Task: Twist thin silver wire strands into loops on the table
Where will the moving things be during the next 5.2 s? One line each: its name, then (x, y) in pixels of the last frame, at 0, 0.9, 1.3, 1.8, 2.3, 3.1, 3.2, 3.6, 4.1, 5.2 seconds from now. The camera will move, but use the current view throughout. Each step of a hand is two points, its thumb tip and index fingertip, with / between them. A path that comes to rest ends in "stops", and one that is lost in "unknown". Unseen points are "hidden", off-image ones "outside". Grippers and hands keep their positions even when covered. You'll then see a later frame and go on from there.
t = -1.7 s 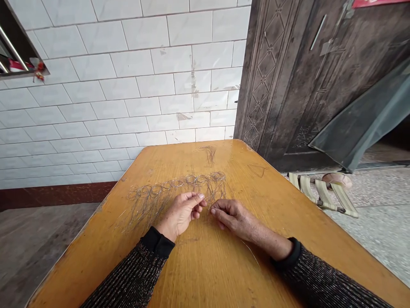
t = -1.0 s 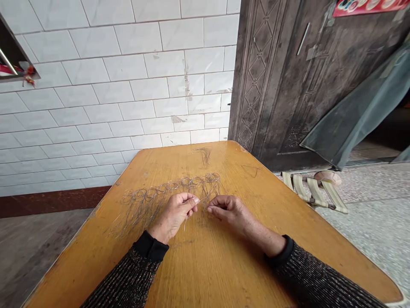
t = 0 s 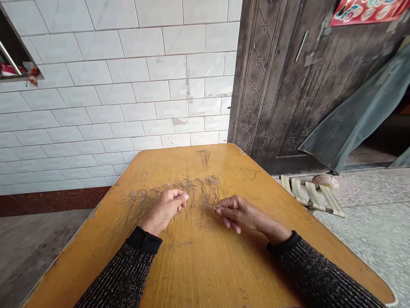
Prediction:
thin silver wire strand: (209, 206) (215, 199) (220, 166) (207, 159) (206, 158) hidden hidden hidden hidden hidden
left hand: (190, 195)/(185, 204) (178, 185)/(178, 190) (203, 210)/(212, 201) (215, 221)/(223, 217) (210, 222)/(218, 219) (201, 215)/(211, 214) (200, 213)/(210, 212) (198, 209)/(206, 208) (197, 207)/(205, 207) (205, 193)/(208, 184)
right hand: (214, 210)/(226, 222) (224, 201)/(227, 209) (223, 163)/(221, 167) (210, 157)/(211, 158) (212, 156)/(213, 159) (223, 188)/(225, 192) (224, 190)/(225, 191) (228, 186)/(226, 188) (231, 181)/(228, 184) (230, 179)/(228, 182)

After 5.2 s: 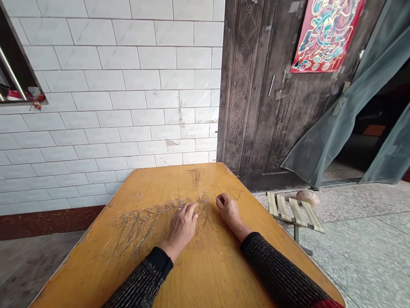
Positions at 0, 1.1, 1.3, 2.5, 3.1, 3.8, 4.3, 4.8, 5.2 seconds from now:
thin silver wire strand: (206, 212) (209, 211) (209, 213) (204, 215) (205, 226) (211, 234) (213, 237) (221, 237) (224, 236)
left hand: (195, 214)/(198, 206) (204, 198)/(206, 198) (206, 199)/(208, 197) (199, 198)/(199, 198) (195, 218)/(198, 227) (197, 221)/(200, 226) (201, 229)/(201, 220) (196, 229)/(202, 226) (194, 228)/(198, 227)
right hand: (218, 199)/(217, 202) (215, 201)/(214, 204) (217, 198)/(215, 201) (214, 202)/(213, 206) (204, 225)/(202, 225) (205, 220)/(205, 228) (208, 215)/(210, 224) (210, 217)/(206, 222) (212, 218)/(207, 223)

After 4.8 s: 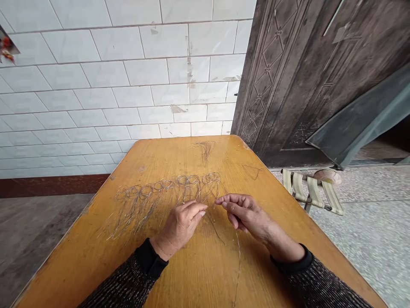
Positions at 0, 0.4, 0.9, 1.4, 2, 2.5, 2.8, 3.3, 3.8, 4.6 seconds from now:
thin silver wire strand: (234, 229) (239, 228) (239, 226) (235, 221) (232, 220) (230, 221) (225, 218) (220, 227) (216, 224) (207, 222)
left hand: (202, 213)/(210, 210) (200, 212)/(205, 211) (199, 212)/(199, 217) (189, 202)/(186, 211) (201, 210)/(204, 210) (196, 208)/(200, 209) (194, 204)/(200, 198) (203, 210)/(208, 211) (204, 209)/(210, 209) (191, 199)/(196, 199)
right hand: (221, 203)/(215, 205) (223, 203)/(216, 208) (223, 204)/(216, 210) (223, 202)/(216, 208) (220, 201)/(214, 208) (218, 205)/(213, 211) (219, 204)/(214, 210) (214, 212)/(211, 218) (213, 217)/(206, 225) (207, 223)/(200, 232)

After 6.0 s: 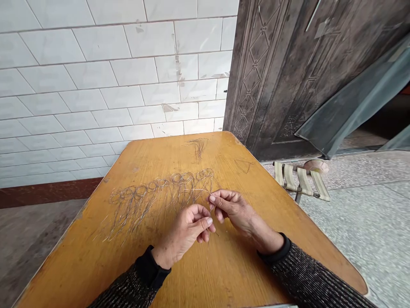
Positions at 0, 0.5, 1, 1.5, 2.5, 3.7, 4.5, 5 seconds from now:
thin silver wire strand: (210, 195) (209, 197) (210, 198) (210, 200) (215, 202) (221, 199) (223, 192) (217, 190)
left hand: (213, 217)/(210, 219) (206, 219)/(208, 222) (207, 223)/(208, 231) (209, 212)/(211, 220) (217, 223)/(218, 228) (219, 228)/(220, 238) (216, 227)/(218, 240) (183, 197)/(186, 192)
right hand: (210, 197)/(211, 208) (210, 196)/(213, 208) (208, 198)/(215, 211) (211, 197)/(209, 204) (214, 193)/(215, 200) (222, 184)/(222, 190) (224, 179)/(222, 189) (219, 187)/(216, 197)

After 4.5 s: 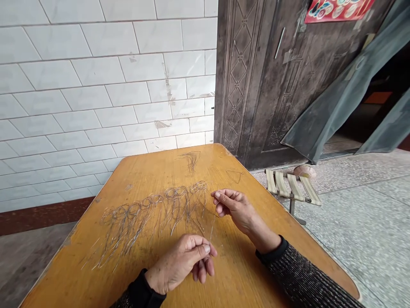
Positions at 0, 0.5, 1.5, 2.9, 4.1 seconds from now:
thin silver wire strand: (216, 205) (210, 204) (213, 223) (217, 224) (195, 226)
left hand: (212, 243)/(215, 257) (178, 213)/(180, 208) (187, 220)/(187, 218) (175, 219)/(174, 228) (160, 205)/(160, 214)
right hand: (215, 192)/(215, 203) (211, 201)/(209, 211) (203, 211)/(201, 217) (206, 215)/(206, 220) (201, 232)/(198, 231)

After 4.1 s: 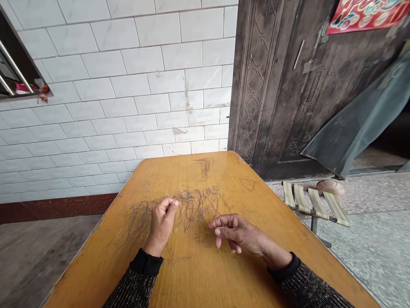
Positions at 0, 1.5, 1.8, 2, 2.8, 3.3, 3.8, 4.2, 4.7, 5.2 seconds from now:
thin silver wire strand: (209, 224) (209, 164) (206, 164) hidden hidden hidden hidden hidden hidden hidden
right hand: (215, 230)/(211, 231) (212, 163)/(212, 164) (219, 167)/(219, 167) (228, 186)/(227, 187) (234, 203)/(233, 207) (228, 207)/(229, 211) (211, 228)/(214, 228) (217, 222)/(217, 226) (206, 227)/(212, 229) (209, 220)/(211, 226)

